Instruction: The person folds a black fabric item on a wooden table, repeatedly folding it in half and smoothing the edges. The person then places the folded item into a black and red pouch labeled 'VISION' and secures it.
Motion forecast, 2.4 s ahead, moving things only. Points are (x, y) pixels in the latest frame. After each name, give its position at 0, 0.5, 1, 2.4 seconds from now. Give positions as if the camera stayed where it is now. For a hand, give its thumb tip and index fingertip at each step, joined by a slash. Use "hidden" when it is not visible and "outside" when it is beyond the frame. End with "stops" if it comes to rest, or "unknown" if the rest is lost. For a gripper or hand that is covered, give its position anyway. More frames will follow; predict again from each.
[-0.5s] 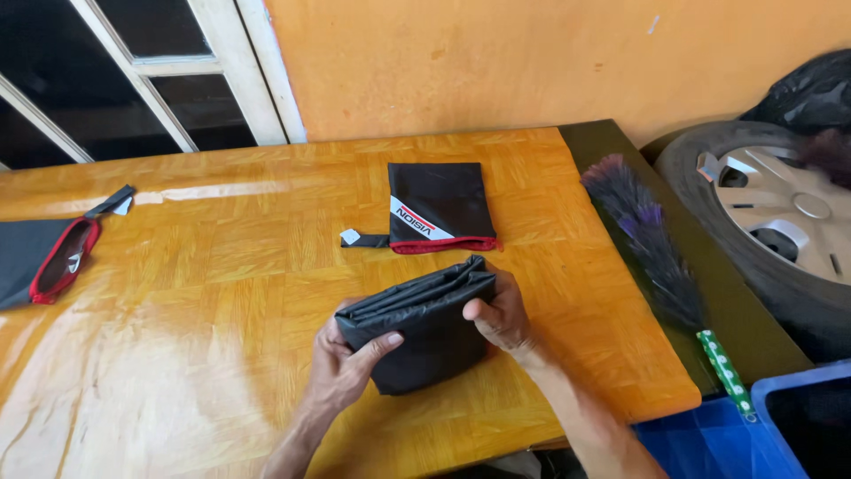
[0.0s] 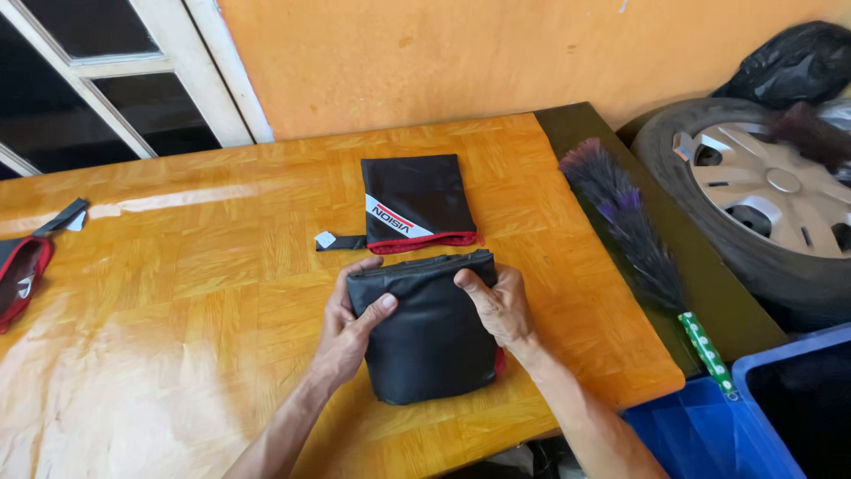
folded black fabric cover: (427, 329) (422, 355) (407, 325) (407, 331)
left hand: (396, 297)/(376, 256) (446, 273)/(428, 272) (392, 251)/(379, 264) (374, 268)/(375, 241)
right hand: (456, 267)/(471, 288) (416, 294)/(440, 291) (424, 297)/(454, 275) (412, 297)/(446, 296)

